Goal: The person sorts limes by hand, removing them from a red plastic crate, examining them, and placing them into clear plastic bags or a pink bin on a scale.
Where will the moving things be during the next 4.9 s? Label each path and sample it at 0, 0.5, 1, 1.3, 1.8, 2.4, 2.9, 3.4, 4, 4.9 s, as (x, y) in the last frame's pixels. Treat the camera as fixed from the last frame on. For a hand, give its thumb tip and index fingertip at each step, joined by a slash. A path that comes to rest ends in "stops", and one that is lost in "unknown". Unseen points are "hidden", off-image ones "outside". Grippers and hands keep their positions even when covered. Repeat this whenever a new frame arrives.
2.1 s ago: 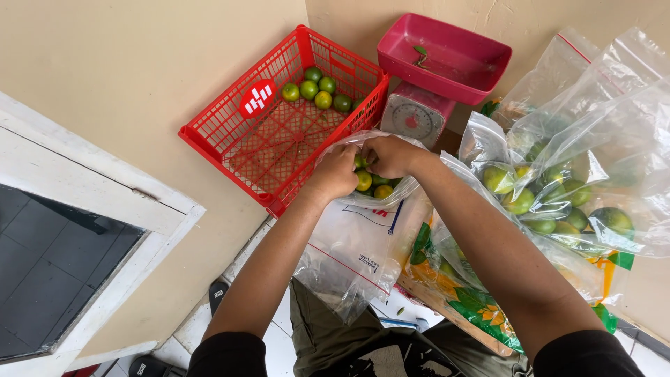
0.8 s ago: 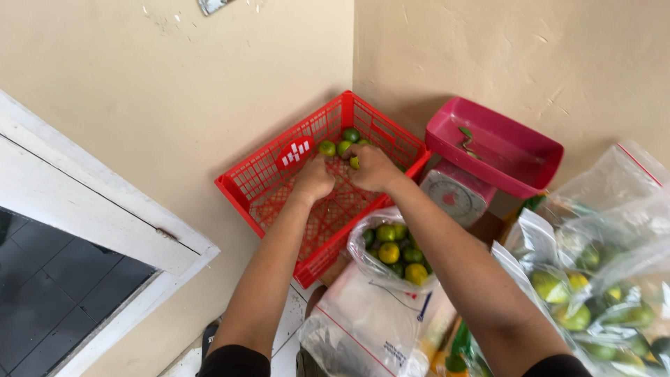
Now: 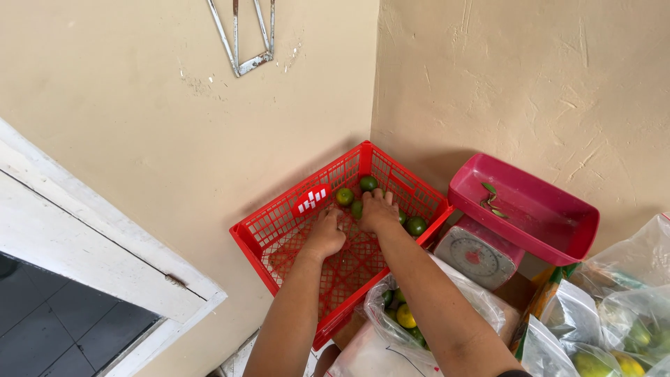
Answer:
green lime: (359, 208) (354, 226) (348, 201) (343, 203) (340, 212) stops
left hand: (341, 229)/(343, 215) (339, 227)/(337, 212) (343, 189)/(345, 184) (336, 193)/(333, 186) (334, 203)/(336, 193) (338, 205)/(337, 192) (330, 206)/(336, 193) stops
right hand: (361, 223)/(367, 201) (354, 237)/(353, 215) (352, 180)/(347, 188) (350, 183)/(341, 186) (340, 202)/(340, 195) (341, 199)/(340, 195) (340, 200)/(341, 194) (342, 199)/(341, 200) (339, 203)/(341, 196) (342, 201)/(341, 192)

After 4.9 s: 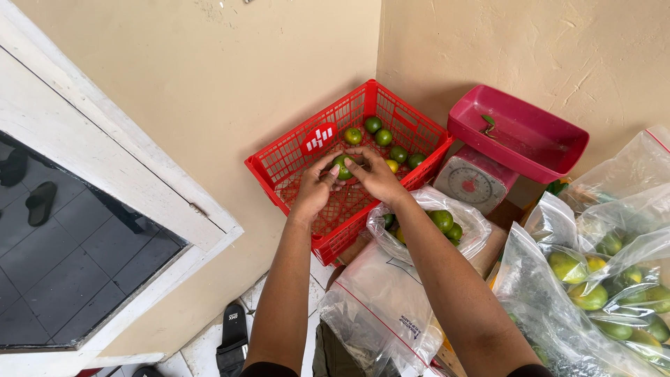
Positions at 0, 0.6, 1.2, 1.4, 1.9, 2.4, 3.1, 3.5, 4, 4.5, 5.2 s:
green lime: (343, 167) (345, 167) (435, 113) (477, 100) (480, 124) (475, 115) (479, 118) stops
yellow lime: (390, 167) (390, 167) (390, 167) (390, 167) (390, 167) (390, 167) (390, 167) (390, 167) (375, 193) (361, 207) (353, 154)
left hand: (336, 167)/(341, 151) (341, 166)/(339, 153) (426, 133)/(412, 108) (458, 129)/(448, 95) (456, 140)/(461, 125) (456, 141)/(459, 132) (421, 125)/(433, 112) (347, 159)/(354, 149) (354, 187)/(355, 179) (365, 201)/(362, 199) (346, 145)/(354, 149)
right hand: (345, 158)/(345, 150) (347, 157)/(347, 151) (422, 110)/(429, 102) (459, 99)/(465, 92) (464, 120)/(474, 118) (471, 125)/(471, 118) (467, 101)/(464, 91) (375, 138)/(372, 129) (384, 199)/(377, 173) (364, 218)/(367, 206) (354, 164)/(356, 142)

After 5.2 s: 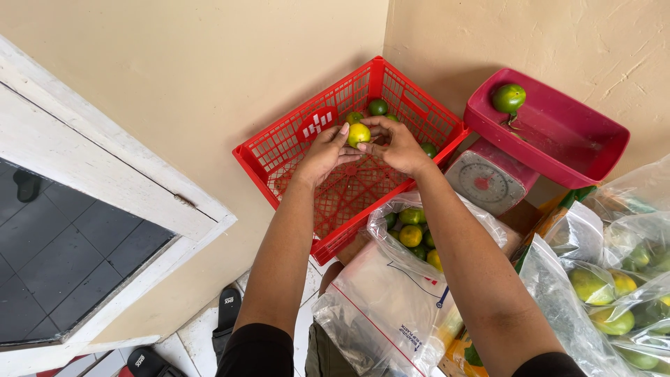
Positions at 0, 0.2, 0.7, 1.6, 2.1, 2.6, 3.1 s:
yellow lime: (358, 135) (360, 135) (362, 135) (362, 137) (365, 137) (367, 139) (431, 96)
left hand: (349, 122)/(358, 127) (355, 124)/(361, 129) (357, 126)/(360, 132) (360, 137)/(361, 127) (363, 142)/(360, 124) (360, 142)/(362, 126) (408, 116)/(409, 86)
right hand: (357, 144)/(360, 119) (358, 139)/(359, 123) (359, 137)/(361, 118) (361, 134)/(361, 122) (365, 131)/(366, 122) (361, 140)/(370, 124) (420, 90)/(428, 82)

